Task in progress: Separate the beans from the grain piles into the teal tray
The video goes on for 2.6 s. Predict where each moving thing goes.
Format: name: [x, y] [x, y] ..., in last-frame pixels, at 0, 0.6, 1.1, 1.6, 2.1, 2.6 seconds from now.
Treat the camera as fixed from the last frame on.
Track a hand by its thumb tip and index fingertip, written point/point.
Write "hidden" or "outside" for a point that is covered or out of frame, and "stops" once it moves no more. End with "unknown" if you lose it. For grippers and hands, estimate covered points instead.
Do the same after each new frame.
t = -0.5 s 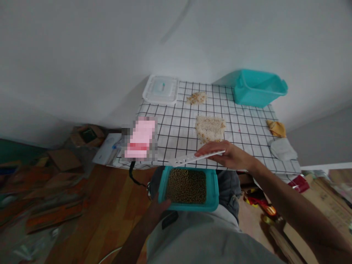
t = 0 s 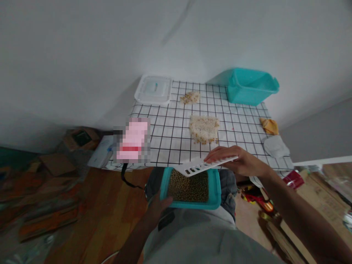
white slotted plastic scraper: [205, 165] [217, 143] [215, 146] [216, 149] [217, 150] [216, 153]
left hand: [172, 195]/[176, 186] [175, 195]/[178, 186] [177, 195]/[181, 190] [178, 196]/[182, 191] [178, 196]/[181, 185] [178, 196]/[180, 194]
right hand: [220, 165]/[208, 162] [225, 148]/[217, 141] [225, 150]/[215, 143] [226, 154]/[216, 148] [225, 155]/[215, 150] [226, 156]/[215, 152]

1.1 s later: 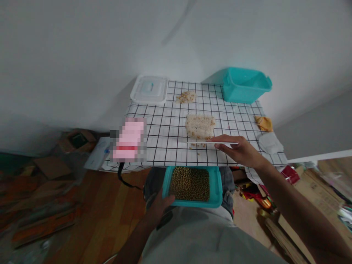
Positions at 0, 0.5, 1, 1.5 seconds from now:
right hand: [219, 147]/[209, 140] [220, 151]/[211, 145] [220, 152]/[210, 147] [221, 153]/[210, 149]

